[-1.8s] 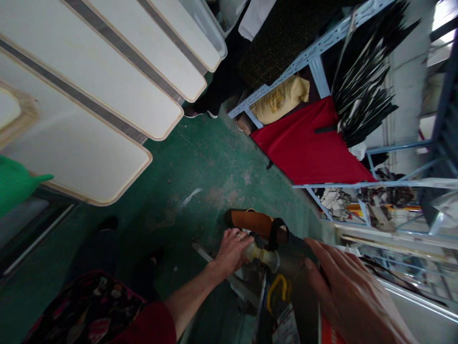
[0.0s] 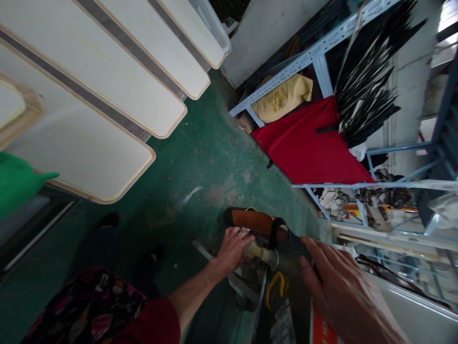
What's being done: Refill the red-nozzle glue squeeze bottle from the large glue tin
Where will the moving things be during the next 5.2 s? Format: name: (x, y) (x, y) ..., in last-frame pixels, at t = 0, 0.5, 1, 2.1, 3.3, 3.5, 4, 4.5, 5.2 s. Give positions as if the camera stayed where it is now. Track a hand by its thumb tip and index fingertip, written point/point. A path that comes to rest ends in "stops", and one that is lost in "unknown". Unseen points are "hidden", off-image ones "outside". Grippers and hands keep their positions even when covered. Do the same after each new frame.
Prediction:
large metal glue tin: (298, 294) (298, 295) (294, 294) (291, 292) (289, 291) (289, 291) (287, 289) stops
right hand: (301, 260)/(299, 238) (299, 260)/(299, 240) (296, 259)/(295, 239) (293, 258)/(291, 239) (293, 260)/(291, 238) (292, 259)/(290, 239) (294, 261)/(292, 240) (291, 259)/(287, 239) (287, 259)/(286, 239)

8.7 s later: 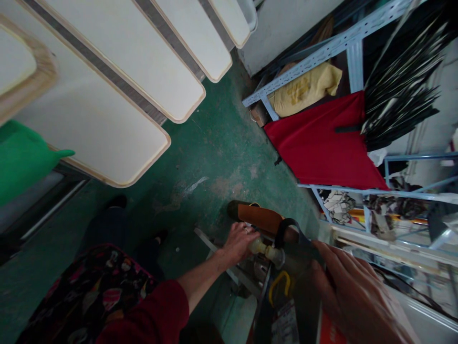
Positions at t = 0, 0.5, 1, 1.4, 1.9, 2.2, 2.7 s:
right hand: (314, 264)/(308, 243) (312, 267)/(309, 243) (311, 266)/(307, 244) (307, 263)/(304, 243) stops

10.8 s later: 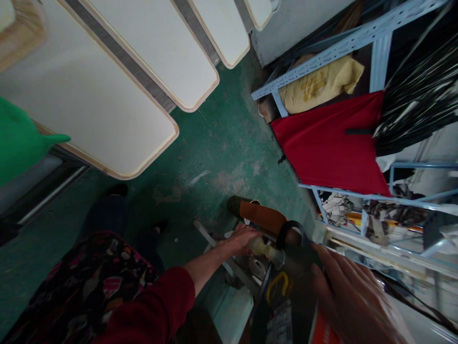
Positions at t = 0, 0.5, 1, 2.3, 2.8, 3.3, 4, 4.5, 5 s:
large metal glue tin: (301, 294) (300, 294) (300, 293) (318, 308) (301, 300) (299, 302) (294, 299) stops
right hand: (313, 270)/(308, 247) (313, 272)/(311, 248) (316, 273)/(311, 249) (347, 301)/(343, 265) (317, 282)/(309, 256) (316, 281)/(309, 255) (309, 275)/(304, 252) stops

